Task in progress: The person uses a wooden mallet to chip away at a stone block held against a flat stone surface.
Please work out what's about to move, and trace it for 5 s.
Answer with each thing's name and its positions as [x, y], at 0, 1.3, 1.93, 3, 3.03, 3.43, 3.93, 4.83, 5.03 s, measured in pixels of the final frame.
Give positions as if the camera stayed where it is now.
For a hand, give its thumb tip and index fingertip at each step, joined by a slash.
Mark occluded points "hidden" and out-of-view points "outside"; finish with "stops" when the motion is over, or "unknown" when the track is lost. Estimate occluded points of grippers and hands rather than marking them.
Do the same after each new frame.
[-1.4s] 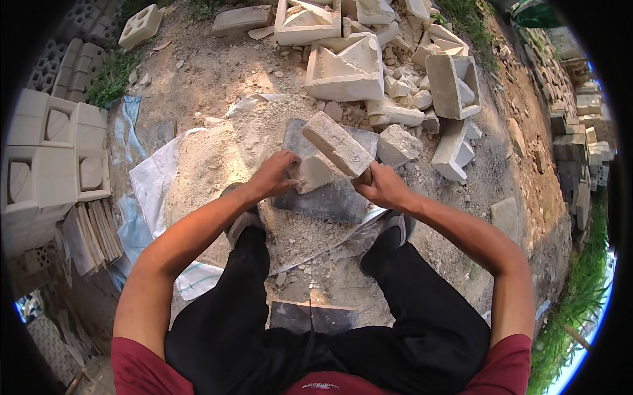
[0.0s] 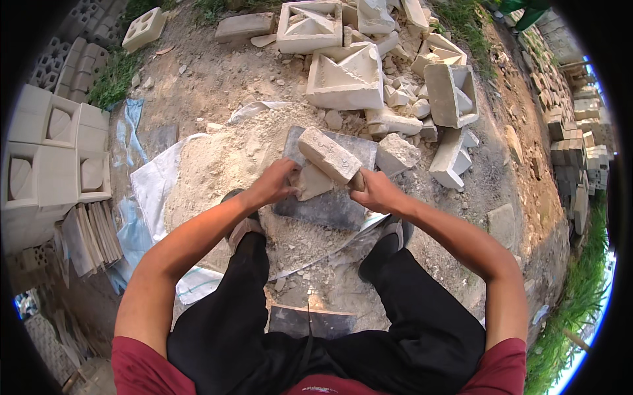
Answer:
wooden mallet: [330, 156] [334, 150] [337, 164] [376, 135] [378, 136] [339, 155] [332, 151] [333, 174] [337, 153]
small pale stone chunk: [313, 181] [305, 178] [309, 181] [310, 182] [309, 181] [308, 181] [301, 183] [297, 182] [294, 183]
left hand: [297, 192]/[299, 169] [300, 192]/[287, 173] [304, 196]/[294, 176] [303, 196]/[293, 175] [303, 196]/[293, 175] [302, 196]/[291, 174] [296, 197]/[284, 177] [291, 195]/[281, 176] [290, 196]/[278, 176]
right hand: [352, 192]/[359, 177] [351, 192]/[359, 177] [349, 198]/[354, 182] [385, 179]/[390, 167] [388, 178]/[394, 165] [358, 199]/[362, 186] [347, 200]/[355, 187] [350, 212]/[356, 198] [350, 199]/[358, 187]

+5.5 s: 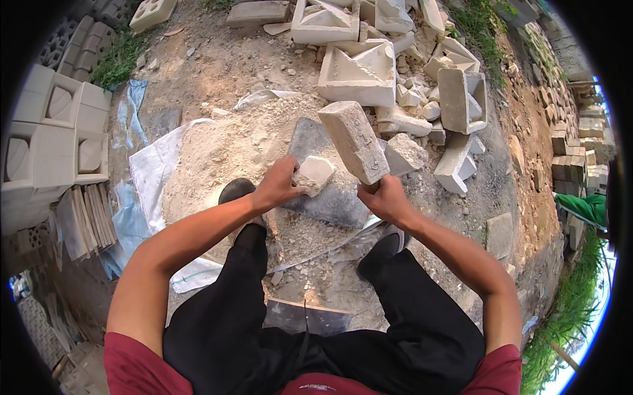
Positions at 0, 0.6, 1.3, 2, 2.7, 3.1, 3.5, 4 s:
wooden mallet: [354, 143] [348, 155] [347, 153] [347, 133] [345, 146] [352, 134] [352, 135] [341, 142]
right hand: [361, 194]/[366, 180] [362, 195]/[366, 178] [364, 196]/[366, 183] [360, 187]/[364, 174] [368, 187]/[372, 175] [371, 181]/[378, 169] [369, 180]/[374, 172] [357, 191]/[365, 182]

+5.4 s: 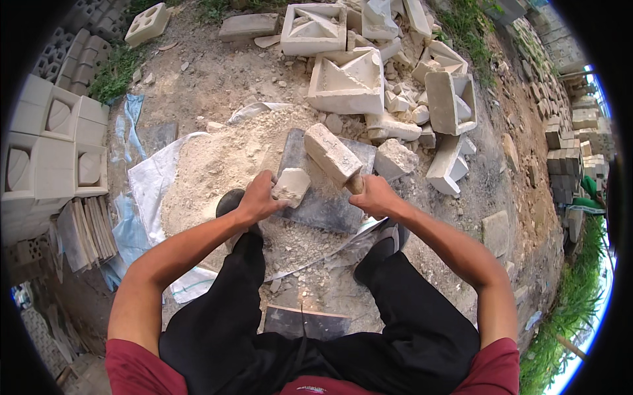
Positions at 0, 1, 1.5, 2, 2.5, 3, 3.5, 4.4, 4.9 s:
wooden mallet: [333, 154] [358, 146] [359, 146] [344, 159] [345, 160] [342, 169] [339, 167] [334, 167] [339, 151]
small pale stone chunk: [291, 187] [314, 192] [313, 190] [313, 185] [312, 186] [312, 186] [311, 187] [304, 190] [295, 183]
left hand: [287, 202]/[273, 182] [296, 216]/[309, 194] [310, 207]/[319, 164] [311, 194]/[299, 168] [314, 193]/[296, 171] [316, 192]/[296, 169] [315, 194]/[295, 171] [301, 193]/[286, 182] [289, 183]/[277, 174]
right hand: [354, 199]/[361, 191] [371, 193]/[378, 187] [370, 192]/[376, 185] [358, 211]/[361, 198] [353, 211]/[359, 199] [358, 208]/[361, 196] [355, 209]/[360, 197] [354, 211]/[361, 198] [354, 199]/[360, 187]

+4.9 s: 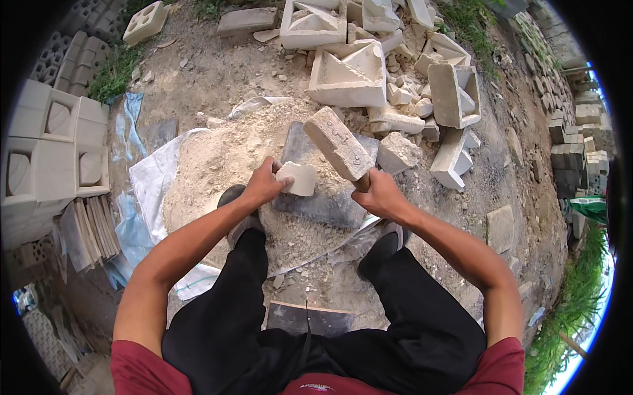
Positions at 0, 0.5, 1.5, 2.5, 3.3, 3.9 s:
wooden mallet: [340, 145] [333, 150] [339, 148] [344, 189] [333, 156] [334, 161]
small pale stone chunk: [297, 179] [296, 175] [286, 170] [292, 171] [291, 171] [284, 172]
left hand: [290, 179]/[279, 170] [290, 173]/[281, 161] [281, 171]/[274, 158] [293, 187]/[289, 152] [295, 190]/[283, 150] [286, 193]/[277, 151]
right hand: [356, 194]/[363, 181] [355, 193]/[364, 180] [358, 192]/[365, 179] [377, 202]/[380, 187] [355, 198]/[362, 184] [358, 201]/[363, 190]

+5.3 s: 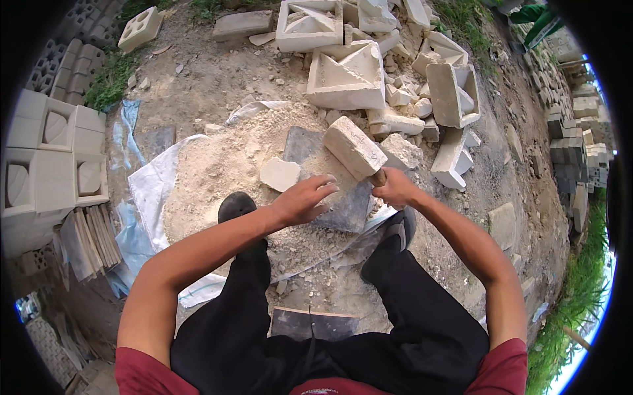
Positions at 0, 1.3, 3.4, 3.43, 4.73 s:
wooden mallet: [355, 149] [372, 139] [323, 166] [322, 165] [346, 152]
small pale stone chunk: [280, 174] [280, 174] [254, 140] [254, 139] [271, 148]
left hand: [324, 206]/[334, 193] [345, 232]/[364, 212] [268, 153]/[241, 122] [268, 152]/[241, 121] [282, 162]/[259, 124]
right hand: [374, 191]/[375, 184] [385, 186]/[386, 179] [351, 209]/[355, 197] [350, 209]/[355, 197] [366, 187]/[372, 177]

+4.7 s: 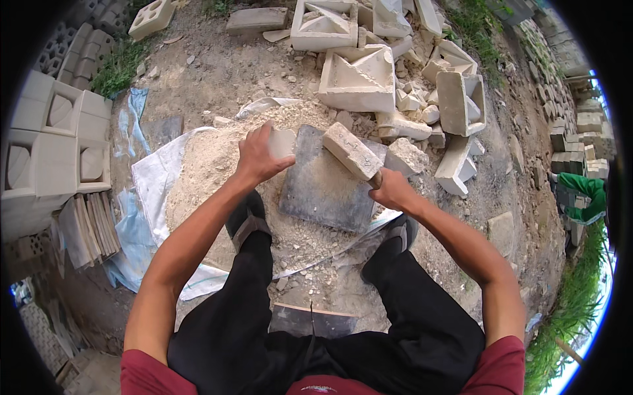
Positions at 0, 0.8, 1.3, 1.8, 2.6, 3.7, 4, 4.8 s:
wooden mallet: [353, 152] [349, 166] [346, 168] [357, 161] [356, 155] [365, 145] [355, 160] [346, 163]
small pale stone chunk: [280, 144] [280, 153] [282, 159] [294, 166] [319, 173] [323, 177] [316, 171] [304, 168]
left hand: [290, 159]/[269, 120] [290, 169]/[274, 127] [290, 175]/[277, 132] [299, 185]/[293, 139] [320, 193]/[314, 154] [324, 179]/[322, 158] [315, 173]/[310, 155] [300, 172]/[294, 147]
right hand: [372, 187]/[377, 178] [368, 201]/[375, 192] [370, 204]/[376, 194] [379, 204]/[382, 193] [368, 206]/[373, 198] [373, 196]/[379, 188] [370, 202]/[377, 192] [363, 201]/[368, 190]

